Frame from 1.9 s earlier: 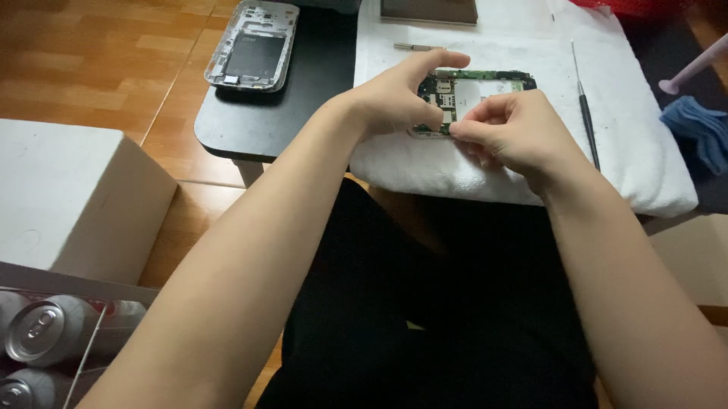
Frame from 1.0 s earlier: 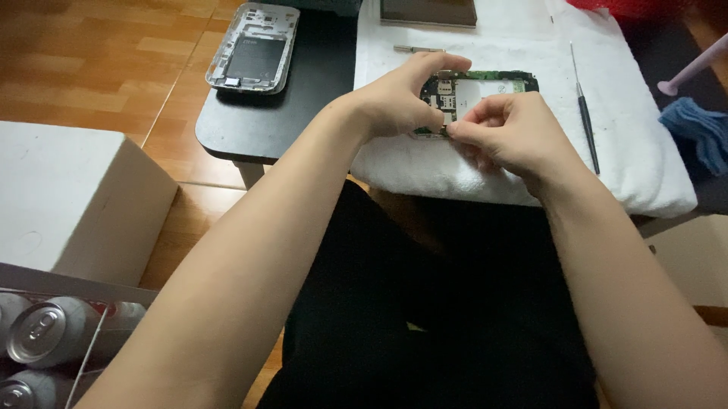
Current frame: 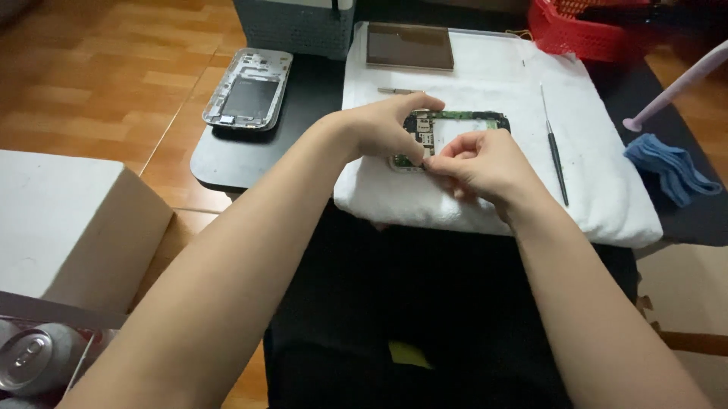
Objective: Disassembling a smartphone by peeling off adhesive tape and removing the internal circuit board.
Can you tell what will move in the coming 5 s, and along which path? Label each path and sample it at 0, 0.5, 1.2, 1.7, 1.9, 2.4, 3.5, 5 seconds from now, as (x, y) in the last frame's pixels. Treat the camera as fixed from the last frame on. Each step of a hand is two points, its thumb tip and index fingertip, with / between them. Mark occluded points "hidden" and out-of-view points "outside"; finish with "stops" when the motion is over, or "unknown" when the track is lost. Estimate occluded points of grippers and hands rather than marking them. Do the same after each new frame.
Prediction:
right hand: (424, 171)/(437, 172) (427, 170)/(440, 172) (433, 164)/(445, 170) (435, 166)/(448, 168) (429, 164)/(442, 168) (435, 161)/(443, 171) (438, 172)/(445, 175) (439, 174)/(448, 179)

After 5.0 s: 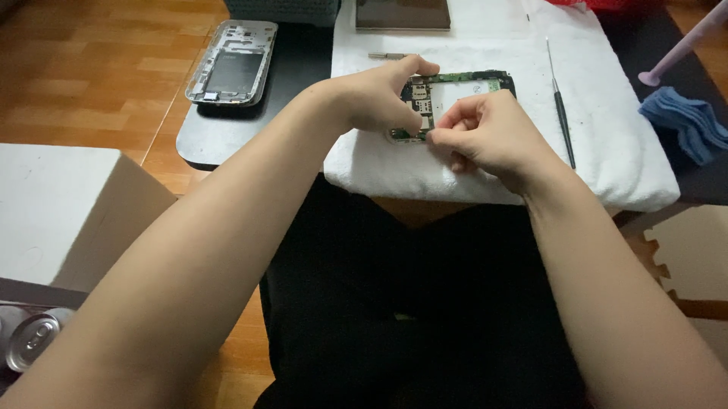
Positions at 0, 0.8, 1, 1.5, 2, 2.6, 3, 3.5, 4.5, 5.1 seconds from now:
opened smartphone with green circuit board: (448, 100) (448, 101) (447, 103) (447, 106) (447, 112) (456, 116) stops
thin black antenna cable: hidden hidden hidden hidden (438, 116) (442, 110) (441, 112) (439, 111) (533, 96) (540, 121)
left hand: (412, 126)/(433, 73) (412, 133)/(433, 71) (409, 133)/(432, 72) (411, 122)/(431, 76) (410, 122)/(441, 76) (418, 107)/(428, 120) (428, 115)/(428, 129) (425, 112)/(429, 124) (442, 120)/(467, 112) (412, 106)/(434, 104)
right hand: (431, 141)/(440, 145) (435, 123)/(443, 132) (435, 124)/(442, 134) (440, 126)/(448, 132) (439, 112)/(447, 125) (444, 109)/(449, 122) (443, 112)/(449, 123) (436, 122)/(442, 126) (535, 91)/(535, 91) (550, 116)/(546, 114)

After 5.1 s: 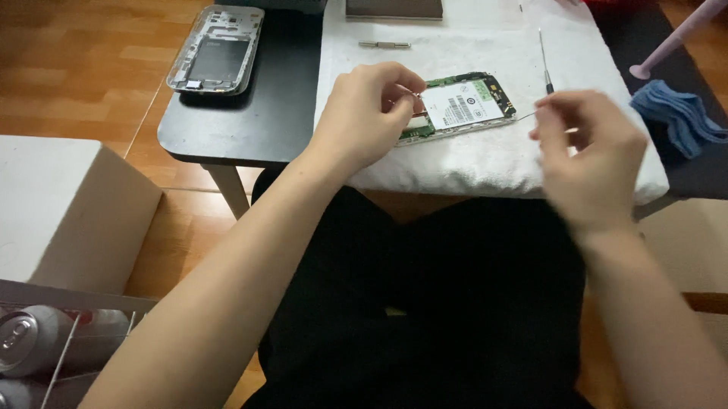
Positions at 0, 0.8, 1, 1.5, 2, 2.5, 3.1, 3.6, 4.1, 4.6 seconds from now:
thin black antenna cable: (532, 114) (493, 137) (480, 146) (473, 124) (470, 126) (472, 123) (471, 125) (468, 126) (453, 152) (445, 143)
left hand: (403, 97)/(426, 95) (483, 142)/(475, 137) (455, 141)/(460, 143) (423, 129)/(431, 127) (415, 131)/(425, 125) (422, 128)/(427, 122) (423, 128)/(427, 126) (448, 99)/(452, 95) (470, 86)/(481, 76) (460, 72)/(470, 66)
right hand: (543, 109)/(539, 106) (481, 149)/(482, 143) (497, 146)/(494, 133) (512, 128)/(513, 130) (503, 138)/(504, 120) (509, 122)/(513, 118) (511, 133)/(509, 125) (495, 134)/(490, 128) (461, 120)/(465, 124) (436, 141)/(442, 155)

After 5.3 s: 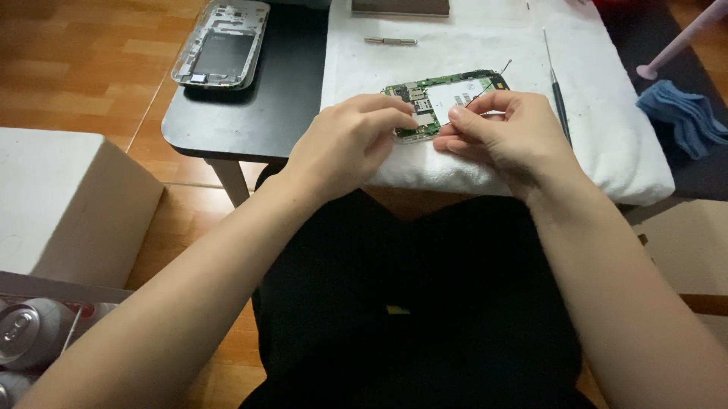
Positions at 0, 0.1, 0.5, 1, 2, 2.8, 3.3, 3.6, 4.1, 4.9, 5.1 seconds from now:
right hand: (449, 109)/(458, 118) (447, 110)/(456, 120) (447, 113)/(459, 119) (445, 112)/(458, 121) (446, 115)/(460, 121) (447, 112)/(459, 124) (440, 122)/(448, 128) (438, 129)/(442, 136) (427, 134)/(437, 133) stops

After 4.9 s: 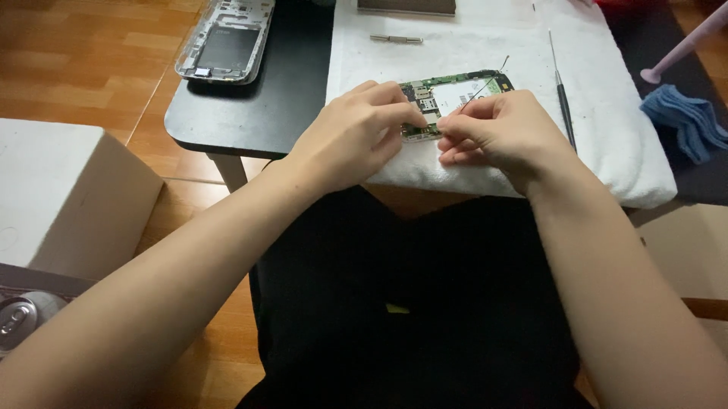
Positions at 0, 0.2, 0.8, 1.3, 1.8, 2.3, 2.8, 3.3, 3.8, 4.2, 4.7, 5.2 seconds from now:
thin black antenna cable: (474, 97) (476, 96) (475, 96) (473, 96) (472, 96) (479, 97) (480, 95) (482, 95) (490, 101) (479, 104) (464, 128) (464, 129)
left hand: (393, 128)/(416, 128) (397, 129)/(416, 129) (393, 131)/(420, 127) (392, 134)/(417, 130) (397, 133)/(415, 133) (399, 135)/(413, 134) (398, 131)/(418, 124) (400, 137)/(417, 132) (401, 123)/(420, 132) (406, 125)/(422, 133) (405, 93)/(429, 94) (432, 154)/(398, 88)
right hand: (437, 131)/(440, 136) (438, 131)/(440, 137) (438, 129)/(439, 137) (436, 131)/(440, 139) (435, 131)/(439, 137) (435, 134)/(442, 137) (437, 133)/(443, 138) (440, 135)/(445, 137) (461, 107)/(464, 115) (511, 83)/(548, 55) (444, 140)/(443, 132) (447, 133)/(445, 133)

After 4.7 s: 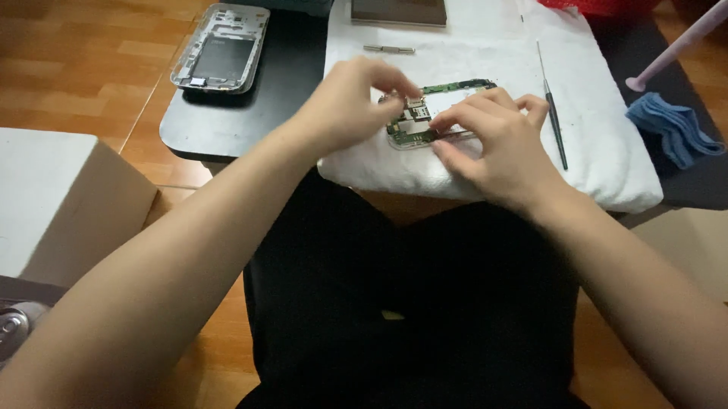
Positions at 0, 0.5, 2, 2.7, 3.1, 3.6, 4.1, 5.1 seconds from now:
opened smartphone with green circuit board: (441, 111) (439, 112) (439, 65) (435, 71) stops
thin black antenna cable: (454, 134) (454, 135) (453, 113) (449, 135) (445, 132) (447, 135) (441, 146) (448, 125)
left hand: (396, 100)/(420, 101) (423, 159)/(390, 96) (429, 106)/(430, 49) (431, 111)/(428, 64) (432, 112)/(424, 68) (432, 114)/(426, 67) (433, 106)/(422, 66) (433, 108)/(422, 65)
right hand: (435, 146)/(434, 138) (438, 139)/(436, 139) (451, 109)/(450, 111) (457, 126)/(449, 136) (454, 114)/(452, 137) (465, 120)/(454, 136) (450, 117)/(456, 129) (450, 82)/(456, 84)

